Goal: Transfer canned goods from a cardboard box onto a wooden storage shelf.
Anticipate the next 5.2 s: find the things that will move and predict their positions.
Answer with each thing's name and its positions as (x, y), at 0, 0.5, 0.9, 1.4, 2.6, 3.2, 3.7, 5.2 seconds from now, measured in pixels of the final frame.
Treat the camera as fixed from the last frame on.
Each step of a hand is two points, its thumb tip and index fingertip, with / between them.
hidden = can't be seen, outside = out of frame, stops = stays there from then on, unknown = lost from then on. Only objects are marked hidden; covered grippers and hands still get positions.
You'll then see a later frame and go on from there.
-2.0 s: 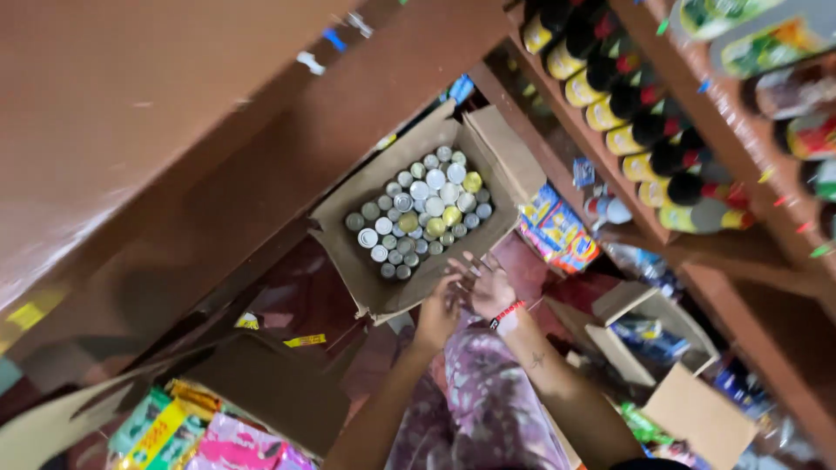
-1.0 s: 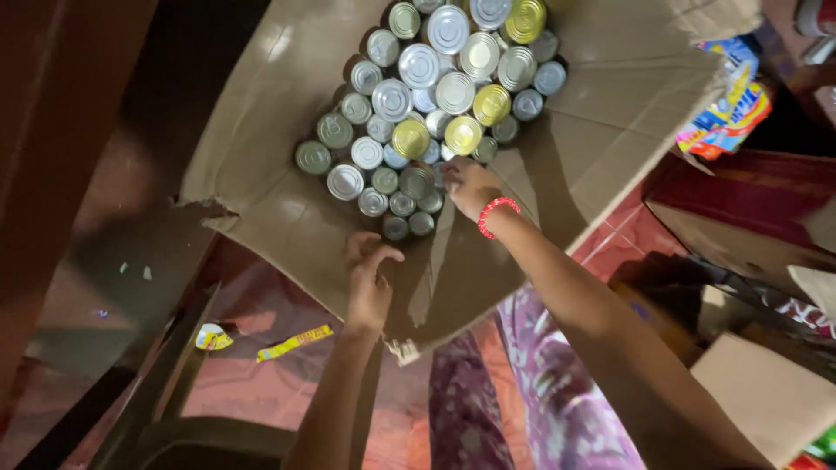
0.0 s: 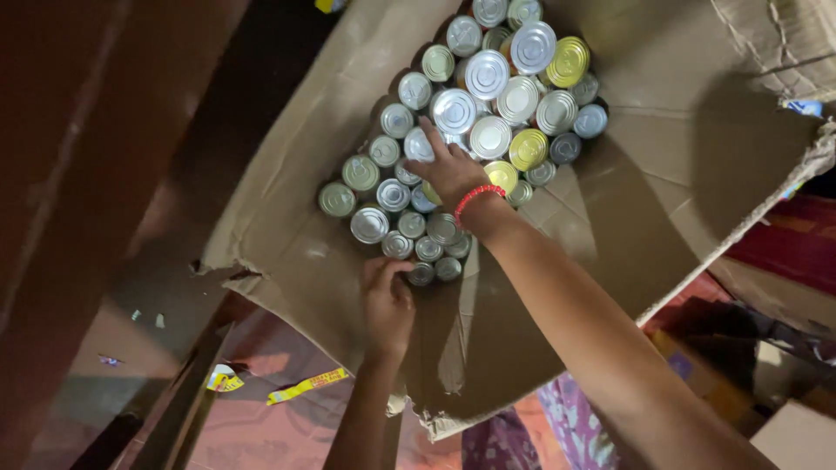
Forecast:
short red and yellow can: (421, 144) (414, 234) (413, 258) (418, 313) hidden hidden hidden hidden
short red and yellow can: (453, 111) (453, 111) (461, 116) (497, 172) hidden hidden hidden hidden
left hand: (397, 288)/(407, 266) (450, 261)/(404, 191) (440, 276)/(387, 225) (444, 316)/(367, 257) unknown
right hand: (439, 182)/(404, 166) (423, 263)/(402, 204) (481, 158)/(432, 138) (490, 220)/(497, 168) unknown

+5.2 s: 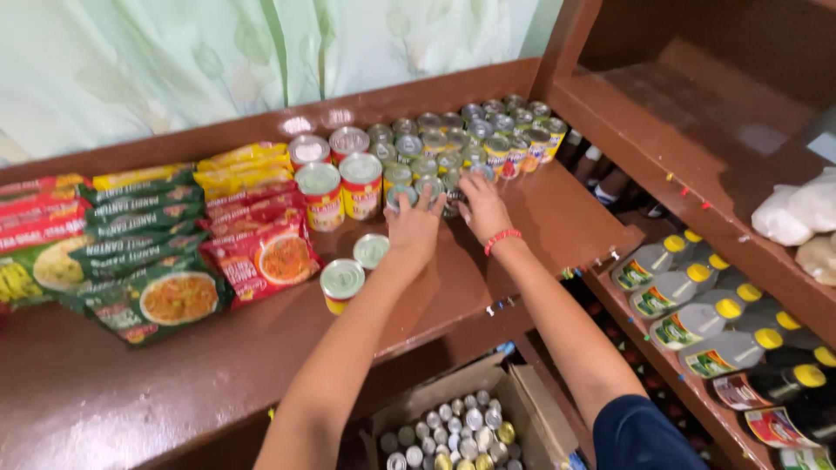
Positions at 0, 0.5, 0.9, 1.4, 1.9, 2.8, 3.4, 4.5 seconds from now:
short red and yellow can: (342, 285) (343, 266) (332, 219) (334, 212) (277, 257) stops
short red and yellow can: (371, 252) (374, 240) (368, 208) (371, 202) (325, 241) stops
short red and yellow can: (479, 381) (479, 381) (479, 381) (479, 381) (479, 381) (479, 381) (479, 381) (453, 439)
small white can with teal lid: (400, 200) (364, 229) stops
small yellow and blue can: (428, 192) (418, 207) stops
left hand: (428, 228)/(441, 193) (352, 305)/(359, 269) (344, 243)/(347, 226) (355, 242)/(355, 213) (482, 368)/(490, 331) outside outside (465, 441)/(451, 411)
right hand: (461, 205)/(460, 186) (395, 279)/(370, 255) (384, 234)/(369, 213) (397, 253)/(378, 212) (498, 352)/(496, 328) outside outside/(461, 465) (462, 434)/(451, 426)

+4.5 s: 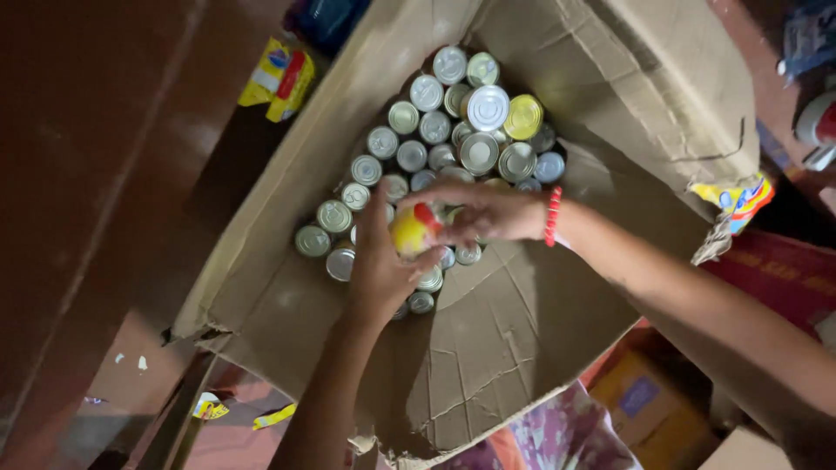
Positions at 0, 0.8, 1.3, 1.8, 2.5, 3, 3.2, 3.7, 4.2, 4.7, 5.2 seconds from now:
short red and yellow can: (415, 231) (373, 325) hidden hidden hidden hidden hidden hidden hidden hidden hidden
short red and yellow can: (487, 108) (520, 132) hidden hidden hidden hidden hidden hidden hidden hidden hidden
left hand: (442, 250)/(393, 184) (337, 295)/(357, 278) unknown
right hand: (432, 234)/(403, 219) (506, 183)/(485, 160) unknown

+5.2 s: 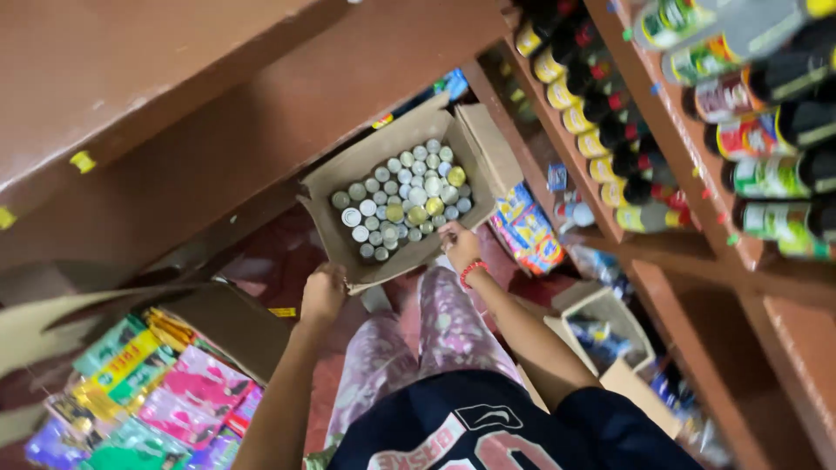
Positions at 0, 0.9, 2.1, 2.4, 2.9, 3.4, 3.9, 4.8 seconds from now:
green Fresca tuna can: hidden hidden (393, 203) (388, 202) (397, 227) (385, 233) (390, 240) (359, 296)
yellow can with blue logo: hidden hidden hidden hidden hidden (396, 198) (387, 231) (406, 263)
left hand: (340, 275)/(344, 273) (398, 293)/(397, 289) (390, 241)/(384, 233) (390, 240)/(381, 231) (403, 228)/(385, 227) (382, 227)/(377, 231) (385, 237)/(384, 232) (336, 312)/(335, 281)
right hand: (446, 235)/(440, 231) (438, 218)/(434, 222) (400, 206)/(391, 208) (397, 207)/(386, 207) (402, 209)/(395, 205) (393, 208)/(388, 199) (403, 222)/(402, 226) (413, 225)/(371, 227)

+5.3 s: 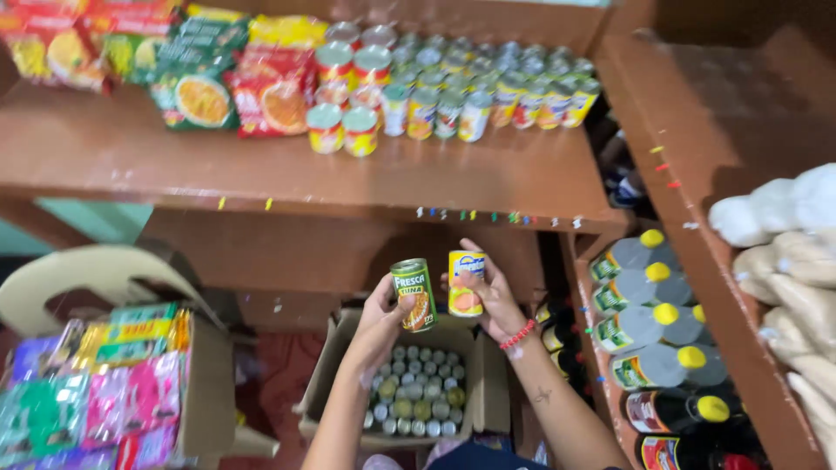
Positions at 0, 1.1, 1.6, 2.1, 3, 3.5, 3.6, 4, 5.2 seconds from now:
green Fresca tuna can: (414, 295) (468, 151) (468, 144) (468, 145) (530, 105) stops
yellow can with blue logo: (466, 283) (515, 118) (505, 105) stops
left hand: (413, 297)/(412, 272) (472, 163)/(457, 132) (471, 160)/(459, 128) (463, 166)/(454, 127) (459, 182)/(461, 144) (435, 162)/(443, 136) (420, 151)/(428, 124) (426, 152)/(429, 121) (416, 156)/(420, 152)
right hand: (464, 275)/(461, 245) (501, 119)/(525, 100) (494, 117)/(522, 102) (461, 158)/(474, 131) (519, 110)/(542, 92) (495, 136)/(506, 110) (481, 149)/(481, 117) (472, 145)/(476, 112) (438, 212)/(432, 180)

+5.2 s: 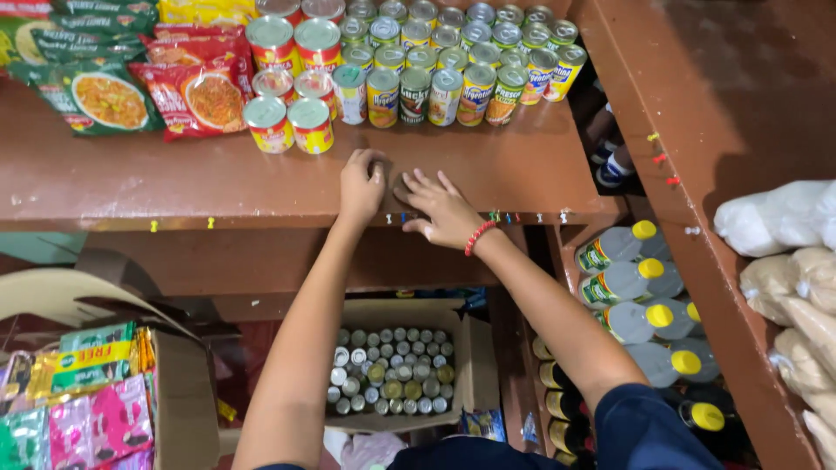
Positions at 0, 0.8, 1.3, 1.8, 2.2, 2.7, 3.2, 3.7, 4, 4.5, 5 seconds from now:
green Fresca tuna can: hidden hidden hidden hidden (390, 331) (379, 344) (364, 357) (361, 358) (344, 362) (277, 375) (290, 378)
slim red can with yellow patch: hidden hidden hidden hidden (387, 318) (387, 318) (395, 313) (391, 317) (375, 334) (331, 355) (351, 388)
left hand: (377, 161)/(381, 155) (350, 371)/(348, 364) (339, 415)/(341, 398) (351, 372)/(354, 361) (358, 368)/(361, 360) (365, 372)/(361, 350) (369, 367)/(357, 353) (368, 365)/(354, 352) (353, 369)/(338, 358) (294, 377)/(289, 368) (274, 390)/(292, 346)
right hand: (405, 228)/(396, 190) (376, 369)/(372, 360) (423, 390)/(403, 377) (399, 357)/(393, 351) (390, 336)/(385, 328) (388, 356)/(383, 339) (396, 327)/(390, 317) (396, 330)/(388, 320) (382, 352)/(379, 343) (350, 361)/(359, 360) (379, 381)/(395, 318)

